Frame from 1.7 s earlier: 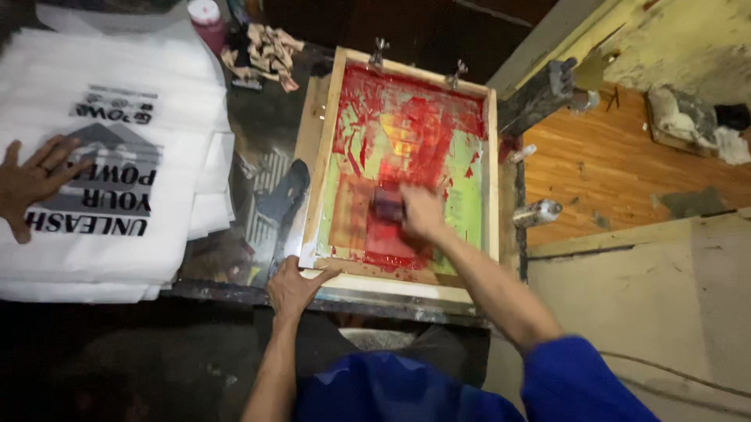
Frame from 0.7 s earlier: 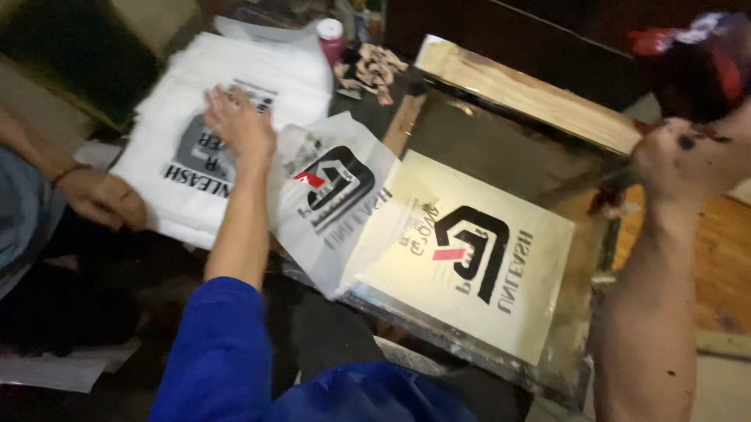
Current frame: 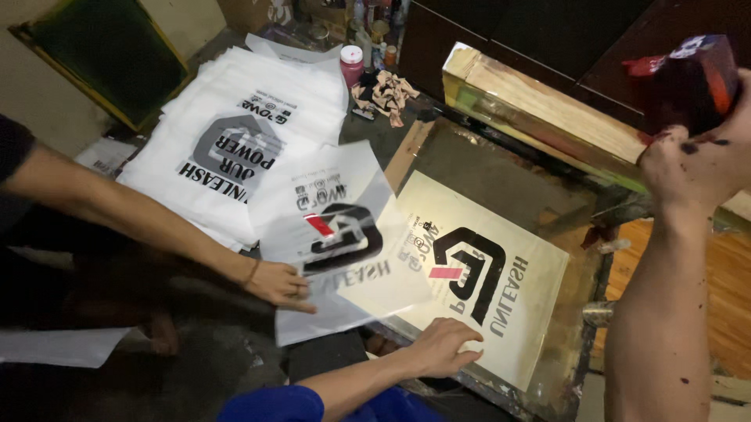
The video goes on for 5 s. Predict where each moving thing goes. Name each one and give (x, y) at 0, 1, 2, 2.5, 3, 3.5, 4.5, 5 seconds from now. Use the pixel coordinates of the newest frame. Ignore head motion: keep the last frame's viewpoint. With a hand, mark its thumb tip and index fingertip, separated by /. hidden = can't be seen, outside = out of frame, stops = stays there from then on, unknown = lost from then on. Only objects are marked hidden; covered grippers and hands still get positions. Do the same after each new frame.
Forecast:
wooden screen printing frame: (552, 117) (609, 120) (618, 117) (615, 124) (585, 121) (586, 111) (596, 119) (575, 115)
red ink-stained squeegee: (686, 84) (698, 75) (705, 70) (681, 77) hidden hidden hidden (687, 50)
translucent printed plastic bag: (232, 147) (358, 215) (368, 220) (386, 245) (464, 275) (464, 264) stops
left hand: (482, 361)/(484, 346) (418, 257)/(391, 261) (400, 385)/(402, 386) (424, 314)/(414, 282) (473, 311)/(469, 275) (478, 297)/(467, 258) (433, 326)/(413, 284) (423, 328)/(408, 288)
right hand: (684, 140)/(708, 87) (687, 127)/(737, 71) (694, 101)/(725, 86) (690, 106)/(730, 89) (684, 107)/(695, 95) (680, 106)/(709, 118) (689, 98)/(709, 110) (663, 110)/(717, 53)

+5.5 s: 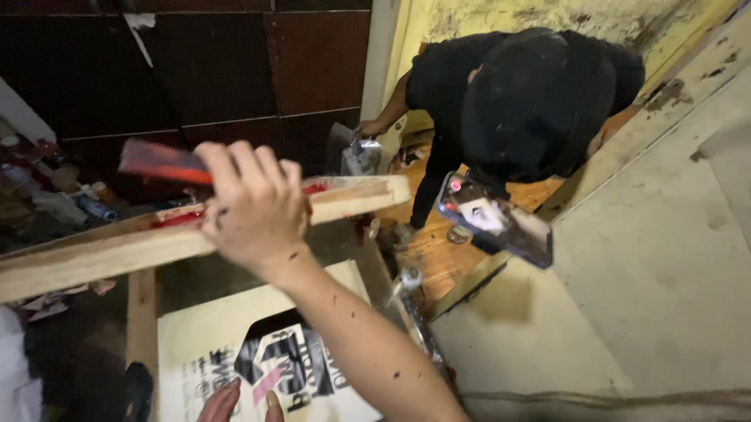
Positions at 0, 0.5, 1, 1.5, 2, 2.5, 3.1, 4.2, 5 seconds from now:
wooden screen printing frame: (194, 234) (251, 214) (277, 201) (268, 205) (266, 209) (192, 242) (181, 239) (180, 227) (190, 226)
red ink-stained squeegee: (182, 166) (185, 172) (217, 172) (206, 171) (201, 169) (161, 175) (198, 162) (188, 149) (200, 151)
translucent printed plastic bag: (276, 363) (276, 363) (276, 363) (276, 363) (276, 363) (276, 363) (264, 381) (269, 372) (263, 378)
left hand: (267, 397)/(237, 391) (421, 312)/(442, 213) (395, 272)/(448, 234) (394, 290)/(446, 242) (399, 281)/(453, 227) (440, 251)/(437, 242) outside outside outside
right hand: (225, 196)/(201, 158) (219, 179)/(203, 157) (207, 146)/(200, 151) (218, 155)/(206, 155) (215, 166)/(212, 154) (215, 211)/(191, 162) (235, 207)/(215, 155) (231, 191)/(214, 144) (239, 190)/(220, 145)

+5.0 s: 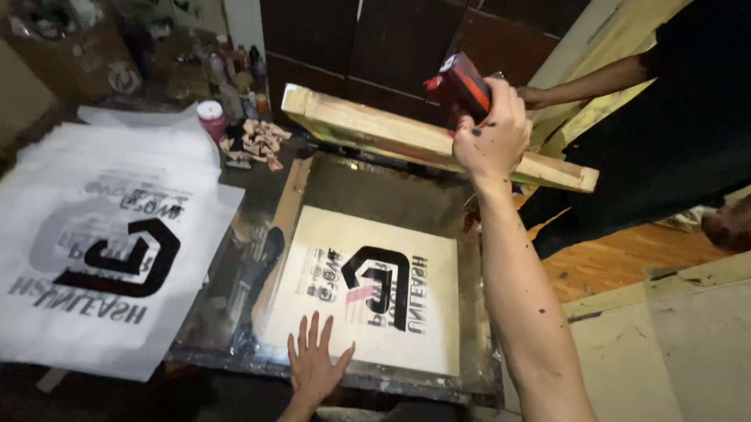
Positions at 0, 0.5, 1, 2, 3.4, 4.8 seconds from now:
wooden screen printing frame: (428, 141) (425, 155) (423, 178) (398, 202) (377, 242) (395, 179)
red ink-stained squeegee: (465, 91) (458, 106) (447, 130) (444, 186) (375, 284) (477, 145)
left hand: (356, 351)/(332, 318) (359, 344)/(334, 313) (350, 360)/(322, 329) (324, 336)/(302, 318) (299, 339)/(274, 339) (308, 269)/(289, 243)
right hand: (470, 131)/(483, 93) (461, 148)/(474, 109) (455, 171)/(467, 132) (453, 219)/(458, 187) (382, 304)/(385, 280) (484, 190)/(496, 145)

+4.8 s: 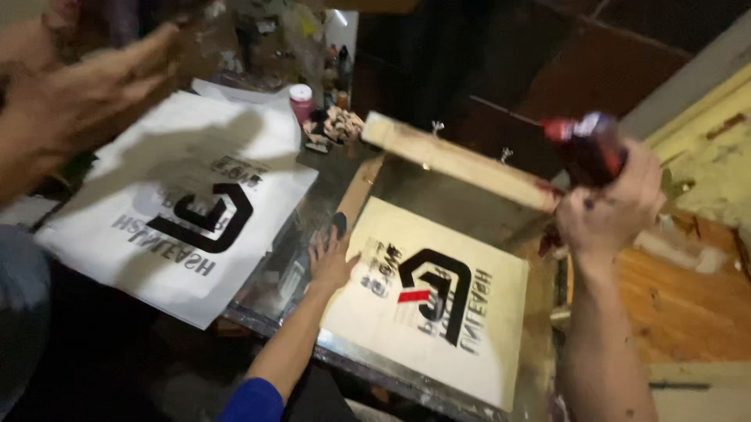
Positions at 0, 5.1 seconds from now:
translucent printed plastic bag: (425, 295) (262, 207)
translucent printed plastic bag: (194, 220) (425, 283)
left hand: (363, 259)/(350, 230) (439, 348)/(419, 306)

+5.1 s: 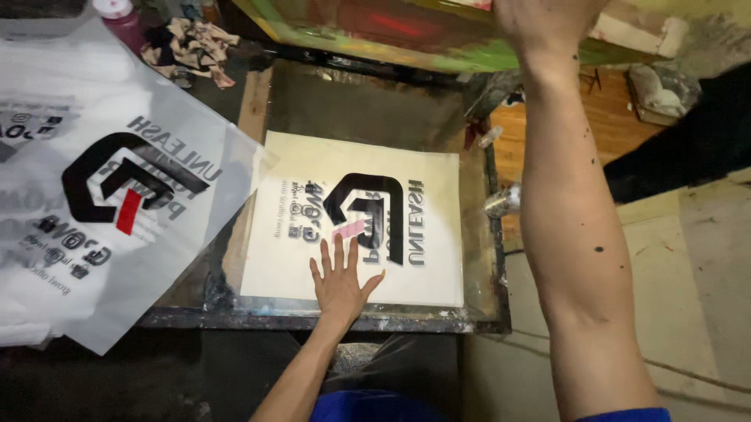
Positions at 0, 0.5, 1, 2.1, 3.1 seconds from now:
wooden screen printing frame: hidden hidden (434, 11) (351, 176) (351, 176)
left hand: (384, 283)/(354, 247) (374, 284)/(340, 258) (378, 288)/(337, 254) (282, 287)/(250, 291) (280, 288)/(253, 295)

